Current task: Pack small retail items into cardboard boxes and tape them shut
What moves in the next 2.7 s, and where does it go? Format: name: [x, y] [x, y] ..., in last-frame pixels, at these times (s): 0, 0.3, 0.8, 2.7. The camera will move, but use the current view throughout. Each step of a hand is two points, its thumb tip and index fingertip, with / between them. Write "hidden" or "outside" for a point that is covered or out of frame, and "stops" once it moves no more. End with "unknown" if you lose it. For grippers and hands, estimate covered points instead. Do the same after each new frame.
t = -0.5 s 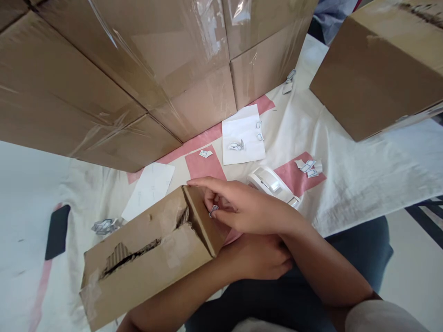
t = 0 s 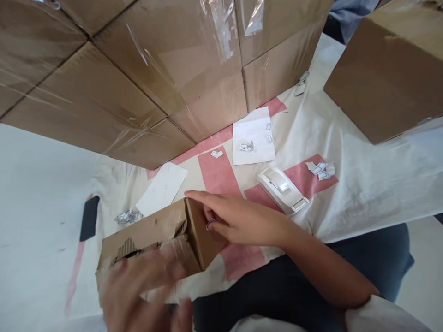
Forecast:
small cardboard box with torn top: [161, 242] [153, 253] [154, 255] [137, 268]
small white label: [208, 226] [199, 238] [198, 239] hidden
left hand: [188, 286]/[190, 260] [168, 254]/[165, 220] [169, 257]/[167, 224] [169, 260]/[166, 228]
right hand: [212, 224]/[183, 196] [195, 248]/[176, 203] [196, 241]/[196, 220] outside

